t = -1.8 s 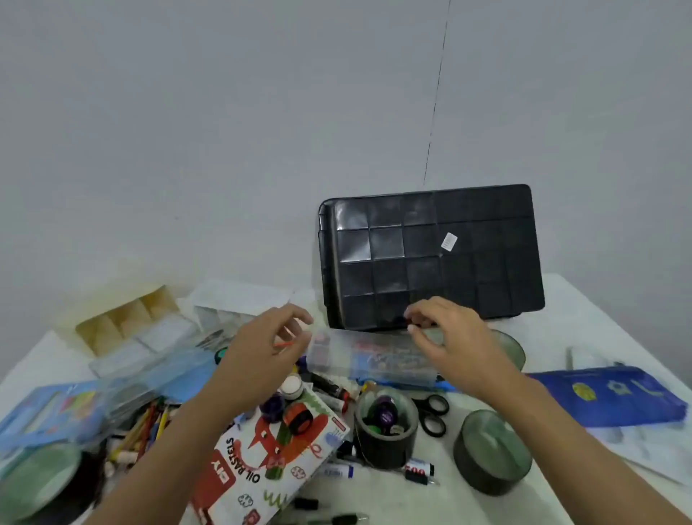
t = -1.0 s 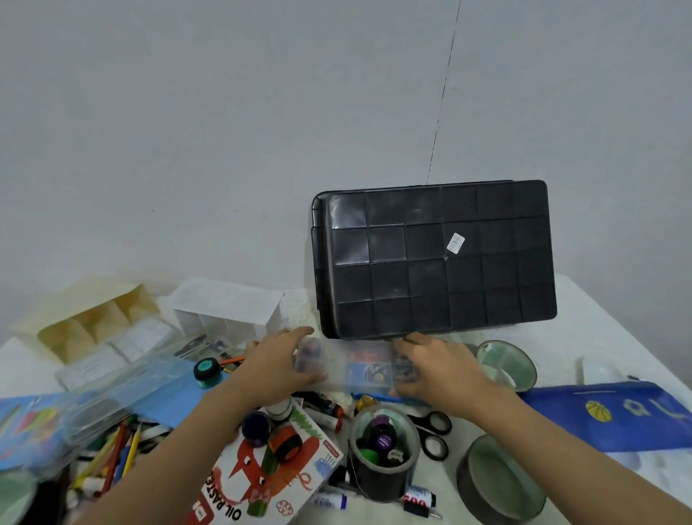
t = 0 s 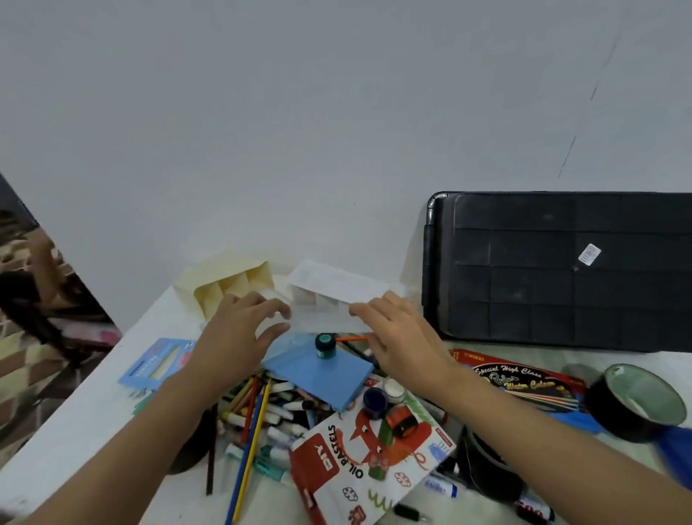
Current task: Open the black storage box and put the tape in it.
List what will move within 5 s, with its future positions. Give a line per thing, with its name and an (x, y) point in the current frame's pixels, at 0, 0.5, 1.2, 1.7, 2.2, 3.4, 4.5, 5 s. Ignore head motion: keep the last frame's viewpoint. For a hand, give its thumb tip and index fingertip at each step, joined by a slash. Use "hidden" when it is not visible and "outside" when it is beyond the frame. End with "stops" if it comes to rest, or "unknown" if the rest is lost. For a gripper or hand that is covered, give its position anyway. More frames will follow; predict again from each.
transparent plastic box: (321, 323) (304, 348) (310, 347) stops
red and blue water colour box: (521, 386) (521, 386) (521, 384) (505, 384) (495, 379) (328, 317) stops
black storage box: (568, 271) (568, 271) (568, 271) (568, 271) (568, 271) (568, 271) (588, 288) (586, 291)
left hand: (286, 323)/(289, 318) (271, 360)/(276, 356) (497, 370)/(495, 360) (493, 383)/(486, 355) (483, 370)/(484, 349) (432, 282)/(451, 275) (623, 224)/(577, 205) (625, 217)/(563, 193)
right hand: (378, 337)/(354, 312) (348, 370)/(338, 363) (546, 382)/(534, 365) (546, 418)/(538, 374) (543, 380)/(524, 359) (490, 292)/(482, 279) (633, 264)/(633, 207) (649, 238)/(621, 198)

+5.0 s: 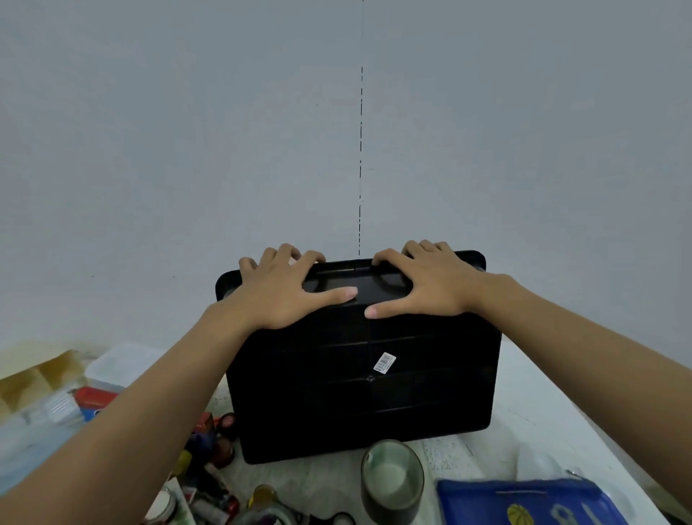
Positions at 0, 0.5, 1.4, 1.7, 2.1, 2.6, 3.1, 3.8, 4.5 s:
black storage box: (360, 355) (363, 348) (373, 368) (374, 370) (374, 373) (387, 372) stops
black tape roll: (391, 481) (391, 481) (385, 481) (394, 489) (422, 484) (423, 517) (384, 392) (349, 386) (337, 392)
black tape roll: outside outside outside outside outside outside (331, 456) (292, 411) (280, 416)
left hand: (350, 288)/(327, 263) (366, 381)/(333, 321) (349, 402)/(343, 394) (348, 410)/(345, 400) (362, 455)/(359, 436) outside (310, 450)/(319, 447) (294, 431)/(290, 437) (298, 443)/(258, 449)
right hand: (369, 307)/(374, 264) (387, 406)/(397, 321) (407, 516)/(403, 499) (418, 508)/(425, 512) (446, 512)/(434, 496) outside (406, 400)/(406, 408) (345, 414)/(352, 420) (332, 410)/(345, 423)

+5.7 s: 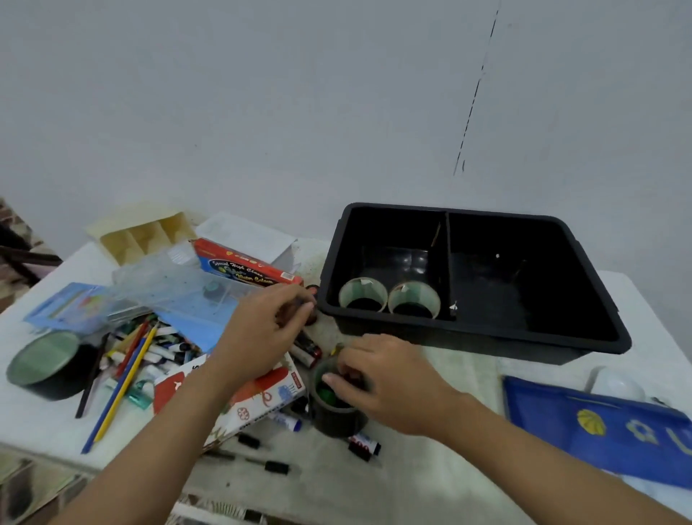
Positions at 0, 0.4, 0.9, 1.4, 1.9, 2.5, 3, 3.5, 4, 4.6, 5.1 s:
black tape roll: (336, 401) (337, 386) (349, 354) (248, 328) (153, 304) (173, 297) (259, 267) (431, 223) (414, 241) (413, 255) (413, 261)
black tape roll: (51, 365) (51, 365) (51, 365) (51, 365) (76, 369) (71, 306) (195, 246) (371, 214) (370, 253) stops
left hand: (312, 306)/(315, 308) (328, 352)/(335, 348) (327, 324)/(339, 316) (164, 299)/(154, 315) (82, 368)/(76, 333) (59, 288)/(52, 284) (173, 229)/(175, 226) (368, 236)/(379, 221) (375, 263)/(384, 261) (384, 265)/(373, 274) (384, 268)/(380, 267)
right hand: (325, 375)/(342, 375) (332, 400)/(345, 392) (343, 354)/(353, 358) (227, 311)/(245, 327) (120, 305)/(147, 311) (148, 287)/(169, 302) (240, 255)/(252, 272) (414, 243)/(418, 238) (403, 260)/(405, 259) (404, 266)/(421, 276) (405, 273)/(416, 280)

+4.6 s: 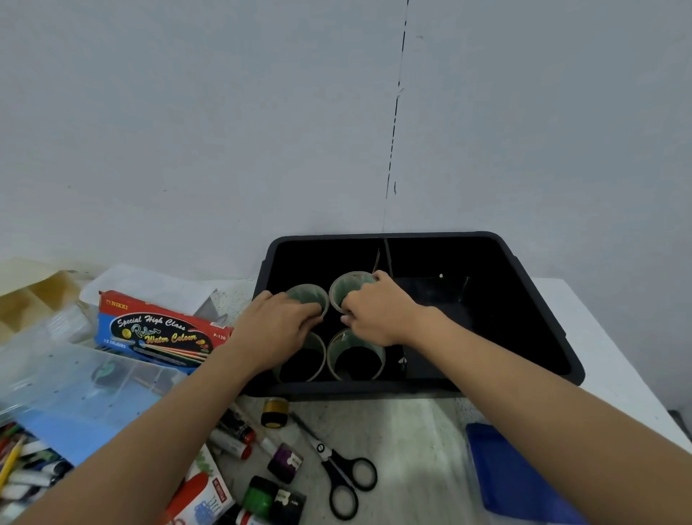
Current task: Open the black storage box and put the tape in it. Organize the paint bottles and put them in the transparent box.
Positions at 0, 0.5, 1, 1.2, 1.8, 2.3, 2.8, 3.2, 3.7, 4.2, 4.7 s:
dark blue paint bottle: (129, 460) (129, 460) (129, 460) (129, 460) (129, 460) (129, 460) (129, 460) (126, 459) (83, 475) (76, 401) (75, 406)
white paint bottle: (171, 438) (171, 438) (171, 438) (171, 438) (171, 438) (171, 438) (171, 438) (169, 440) (166, 440) (167, 442) (153, 425)
orange paint bottle: (168, 478) (168, 478) (168, 478) (168, 478) (168, 478) (168, 478) (168, 478) (174, 467) (180, 458) (178, 453) (177, 447)
left hand: (320, 313)/(309, 323) (320, 317)/(316, 315) (317, 318)/(315, 314) (325, 317)/(327, 303) (333, 323)/(346, 303) (239, 351)/(245, 357) (92, 508)/(126, 442) (128, 495)/(137, 455) (86, 498)/(109, 458) (94, 413)/(101, 381) (99, 418)/(84, 399)
right hand: (344, 309)/(363, 319) (345, 318)/(358, 325) (377, 280)/(382, 254) (379, 288)/(391, 274) (380, 297)/(396, 272) (326, 348)/(320, 344) (105, 505)/(165, 431) (138, 484)/(151, 415) (144, 472)/(149, 414) (142, 463)/(150, 417) (134, 440)/(142, 406)

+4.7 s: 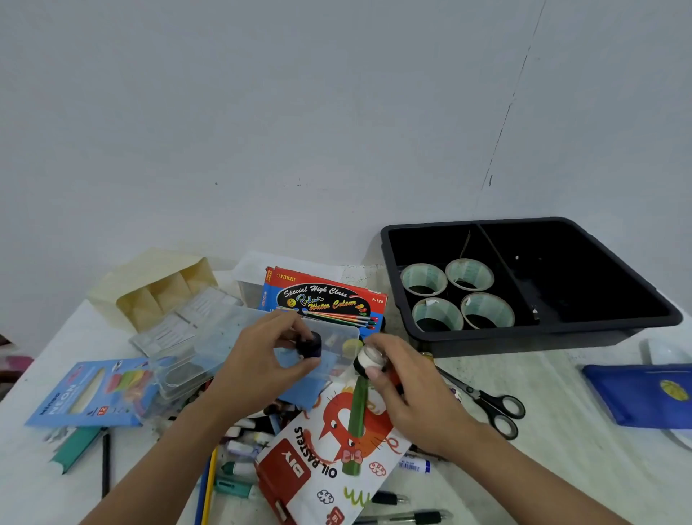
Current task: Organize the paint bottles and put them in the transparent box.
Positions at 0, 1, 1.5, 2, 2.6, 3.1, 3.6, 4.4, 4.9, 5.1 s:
transparent plastic box: (279, 344) (279, 344) (279, 344) (279, 344) (288, 345) (297, 342) (397, 348) (555, 491) (534, 474) (531, 466)
dark blue paint bottle: (309, 345) (314, 363) (321, 358) (315, 359) (315, 359) (315, 359) (448, 363) (647, 519) (612, 489) (610, 480)
white paint bottle: (371, 358) (347, 339) (341, 359) (341, 368) (342, 366) (342, 366) (479, 368) (679, 516) (647, 491) (646, 480)
orange paint bottle: (391, 376) (370, 346) (377, 337) (375, 340) (339, 333) (350, 336) (472, 340) (645, 479) (618, 458) (615, 451)
left hand: (318, 359)/(311, 341) (340, 338)/(338, 320) (354, 371)/(359, 351) (348, 380)/(349, 356) (304, 372)/(305, 310) (308, 370)/(311, 311) (434, 384)/(413, 307) outside/(583, 455) (581, 518)/(551, 432) (560, 484)/(523, 408)
right hand: (366, 367)/(361, 344) (342, 343)/(346, 327) (377, 317)/(367, 319) (373, 319)/(378, 315) (332, 342)/(343, 331) (338, 344)/(339, 320) (443, 384)/(443, 322) outside/(593, 458) (625, 516)/(578, 440) (621, 506)/(565, 428)

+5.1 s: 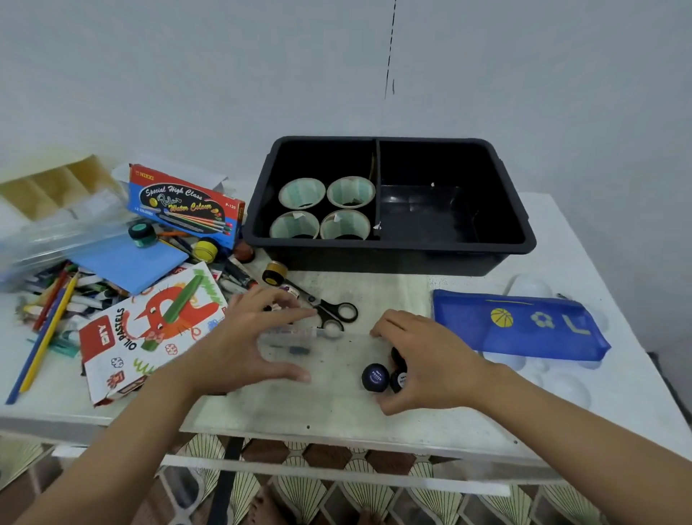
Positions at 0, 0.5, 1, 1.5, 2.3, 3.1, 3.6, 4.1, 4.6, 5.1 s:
transparent plastic box: (333, 365) (336, 380) (324, 361) (328, 368) stops
dark blue paint bottle: (375, 378) (377, 399) (366, 374) stops
white paint bottle: (400, 380) (403, 394) (391, 371) stops
orange paint bottle: (398, 357) (396, 368) (385, 349) (385, 347) (386, 343) (386, 343) hidden hidden hidden hidden
green paint bottle: (258, 320) (258, 320) (259, 309) (225, 287) (322, 334) (330, 348) (339, 348) stops
black paint bottle: (277, 317) (277, 317) (277, 317) (280, 306) (356, 322) (362, 347) stops
purple paint bottle: (284, 295) (284, 295) (284, 295) (284, 295) (284, 295) (284, 295) (284, 295) (284, 294) (289, 290) (312, 291)
yellow paint bottle: (204, 251) (204, 251) (204, 251) (204, 251) (204, 251) (204, 251) (204, 251) (203, 251) (212, 246) (251, 275)
left hand: (310, 372)/(318, 310) (265, 331)/(284, 299) (266, 318)/(278, 288) (230, 294)/(238, 271) (331, 361)/(335, 327) (327, 366)/(340, 336) (343, 371)/(347, 343) (209, 246)/(201, 238) (217, 248)/(209, 234) (249, 279)/(251, 268)
right hand: (376, 400)/(367, 335) (380, 416)/(359, 354) (350, 390)/(342, 310) (260, 313)/(270, 288) (352, 337)/(350, 314) (355, 353)/(351, 343) (359, 344)/(365, 349) (284, 289)/(295, 286) (266, 286)/(274, 271) (296, 287)/(291, 283)

